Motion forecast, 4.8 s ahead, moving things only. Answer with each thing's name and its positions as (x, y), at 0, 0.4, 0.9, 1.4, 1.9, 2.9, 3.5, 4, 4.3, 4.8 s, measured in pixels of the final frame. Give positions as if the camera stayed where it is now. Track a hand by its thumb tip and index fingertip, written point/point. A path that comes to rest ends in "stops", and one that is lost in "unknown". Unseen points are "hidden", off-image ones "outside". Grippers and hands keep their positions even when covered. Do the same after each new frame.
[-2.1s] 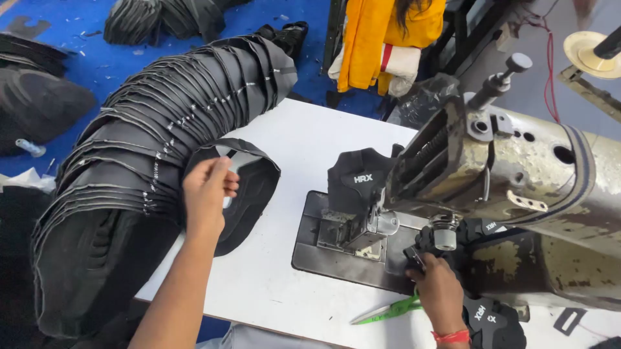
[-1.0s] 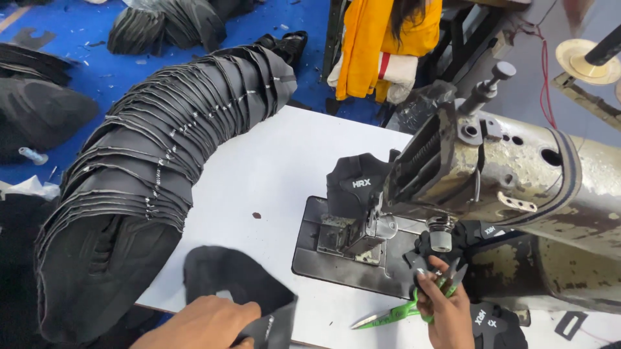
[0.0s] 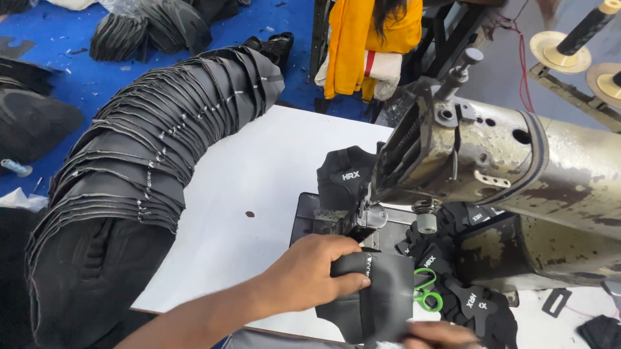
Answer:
black shoe upper: (369, 299) (372, 290) (371, 293) (370, 307) (368, 311) (355, 263) (350, 242) (347, 238) stops
black HRX heel patch with strap: (404, 303) (357, 316) (360, 316) (366, 319) (365, 319) (351, 263) (348, 239) (347, 233) (347, 226) (346, 226)
green-handled thread snips: (448, 313) (412, 320) (415, 318) (441, 305) (422, 294) (405, 239) hidden hidden hidden hidden
left hand: (364, 284)/(356, 267) (351, 282)/(352, 275) (361, 292)/(356, 284) (366, 290)/(358, 288) (369, 291)/(361, 289) (353, 238)/(345, 242) (348, 216)/(348, 222) (348, 212)/(343, 218) (347, 213)/(344, 214) (346, 220)/(345, 214)

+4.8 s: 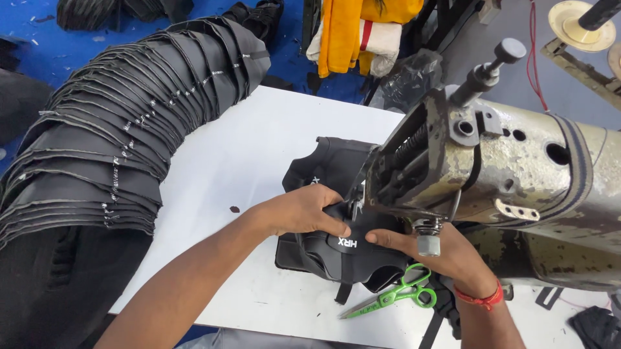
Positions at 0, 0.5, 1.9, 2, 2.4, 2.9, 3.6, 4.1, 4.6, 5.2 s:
black shoe upper: (347, 250) (345, 253) (359, 243) (355, 244) (352, 249) (348, 255) (342, 242) (337, 231) (329, 228) (341, 238)
black HRX heel patch with strap: (347, 241) (348, 244) (347, 221) (344, 218) (341, 218) (345, 211) (331, 207) (330, 207) (329, 211) (327, 200)
left hand: (347, 237)/(346, 225) (344, 236)/(349, 219) (325, 218)/(327, 180) (333, 234)/(329, 193) (353, 233)/(336, 194) (349, 227)/(344, 189) (336, 219)/(320, 185) (336, 226)/(312, 190) (344, 236)/(314, 195) (335, 223)/(324, 177)
right hand: (372, 240)/(379, 220) (375, 248)/(385, 231) (395, 245)/(368, 226) (397, 243)/(366, 226) (380, 237)/(381, 214) (375, 233)/(382, 229) (392, 219)/(390, 213) (385, 209)/(382, 204) (390, 199)/(385, 195) (393, 220)/(388, 216)

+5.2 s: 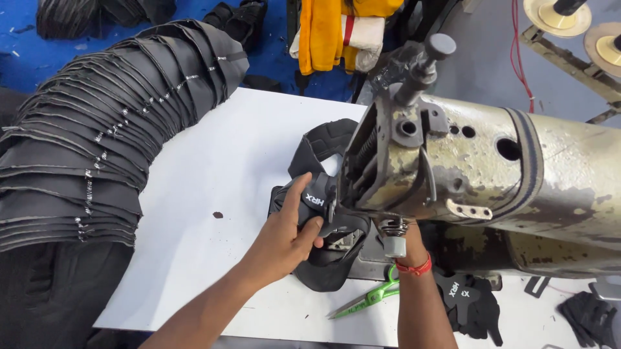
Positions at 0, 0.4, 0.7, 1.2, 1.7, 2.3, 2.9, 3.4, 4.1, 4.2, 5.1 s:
black shoe upper: (325, 238) (296, 287) (296, 287) (296, 287) (296, 287) (296, 287) (296, 287) (296, 287) (296, 287) (315, 276) (323, 270)
black shoe upper with HRX logo: (322, 147) (322, 147) (308, 156) (235, 102) (207, 145) hidden hidden hidden hidden hidden hidden
black HRX heel patch with strap: (314, 200) (317, 222) (317, 222) (317, 222) (317, 222) (317, 222) (317, 222) (317, 222) (317, 222) (325, 222) (333, 235)
green-handled thread snips: hidden hidden hidden (319, 240) (322, 256) (326, 276) (363, 307) (369, 307) hidden hidden hidden
left hand: (320, 223)/(307, 177) (309, 250)/(308, 217) (284, 191)/(300, 159) (255, 190)/(257, 193) (256, 209)/(252, 218) (64, 80)/outside outside (49, 119)/outside (311, 203)/(311, 183) (327, 205)/(327, 187) (336, 252)/(323, 224)
right hand: (384, 215)/(380, 211) (425, 221)/(415, 232) (421, 254)/(419, 248) (301, 239)/(333, 233) (289, 199)/(311, 207) (306, 269)/(332, 259) (342, 304)/(367, 292) (354, 301)/(372, 292) (381, 239)/(374, 244) (377, 231)/(366, 235) (385, 233)/(372, 224)

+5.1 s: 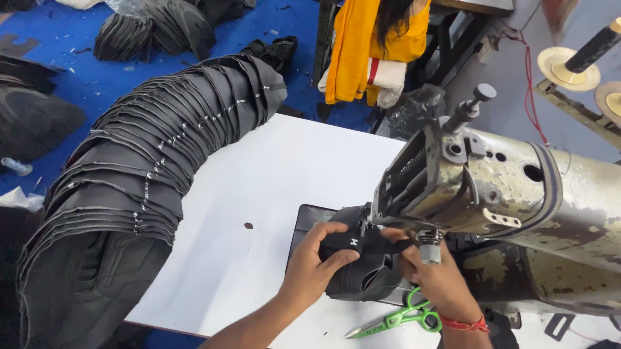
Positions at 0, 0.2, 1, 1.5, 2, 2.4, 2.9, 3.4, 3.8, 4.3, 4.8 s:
black shoe upper: (361, 257) (357, 257) (346, 253) (347, 250) (346, 249) (347, 248) (345, 246) (346, 247) (349, 243) stops
green-handled thread snips: hidden (406, 242) (397, 243) (403, 244) (402, 241) (401, 240) (400, 238) (398, 238) (415, 266) (416, 248) (410, 244)
left hand: (358, 256)/(345, 231) (353, 250)/(340, 237) (353, 240)/(340, 233) (353, 237)/(339, 233) (337, 230)/(340, 230) (350, 240)/(346, 230) stops
right hand: (403, 245)/(390, 236) (390, 247)/(381, 246) (375, 249)/(371, 253) (377, 255)/(385, 245) (376, 248)/(381, 247) (379, 248)/(382, 246) (373, 245)/(376, 251) (370, 247)/(375, 253) (404, 235)/(391, 238) (386, 247)/(384, 241) (381, 246)/(382, 243)

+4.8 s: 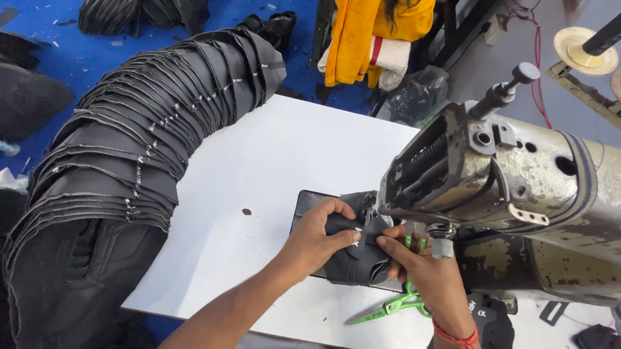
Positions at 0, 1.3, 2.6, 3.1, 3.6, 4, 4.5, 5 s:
black shoe upper: (357, 244) (355, 239) (357, 226) (357, 222) (358, 217) (358, 212) (358, 212) (356, 206)
black HRX heel patch with strap: (357, 238) (355, 233) (359, 218) (358, 216) (358, 210) (360, 208) (358, 205) (356, 196)
green-handled thread snips: (415, 239) (408, 239) (408, 228) (408, 228) (407, 225) (394, 272) (382, 274) (393, 258)
left hand: (358, 236)/(350, 220) (356, 231)/(349, 213) (362, 226)/(351, 199) (357, 231)/(356, 200) (358, 225)/(356, 196) (355, 224)/(357, 196) (354, 223)/(357, 194) (356, 216)/(354, 186)
right hand: (385, 241)/(385, 237) (379, 239)/(381, 220) (381, 224)/(379, 223) (379, 222)/(380, 222) (384, 229)/(382, 218) (367, 257)/(381, 238) (364, 255)/(370, 237) (373, 239)/(377, 223)

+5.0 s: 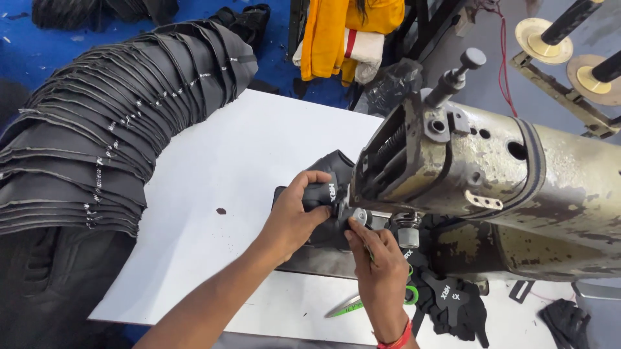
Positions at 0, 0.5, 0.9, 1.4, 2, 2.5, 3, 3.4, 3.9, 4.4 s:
black shoe upper: (332, 204) (333, 203) (333, 207) (317, 220) (320, 228) (323, 230) (324, 232) (325, 229) (327, 231) (330, 220)
black HRX heel patch with strap: (332, 193) (335, 191) (339, 191) (318, 214) (332, 205) (330, 206) (324, 212) (324, 212) (324, 216) (325, 211)
green-handled thread snips: (370, 254) (369, 252) (364, 253) (357, 261) (349, 269) (353, 263) (355, 256) (356, 254) (358, 254) (362, 236)
left hand: (332, 214)/(330, 183) (332, 210)/(332, 181) (333, 203)/(339, 179) (311, 254)/(322, 233) (326, 227)/(320, 204) (328, 228)/(327, 213) (325, 230)/(323, 211) (322, 229)/(322, 202) (322, 231)/(322, 199) (326, 224)/(316, 194)
right hand: (350, 236)/(354, 220) (349, 236)/(354, 219) (347, 236)/(353, 220) (357, 248)/(364, 225) (356, 254)/(349, 228) (358, 249)/(350, 224) (365, 247)/(352, 222) (366, 248)/(353, 217) (367, 243)/(353, 217) (369, 231)/(357, 211)

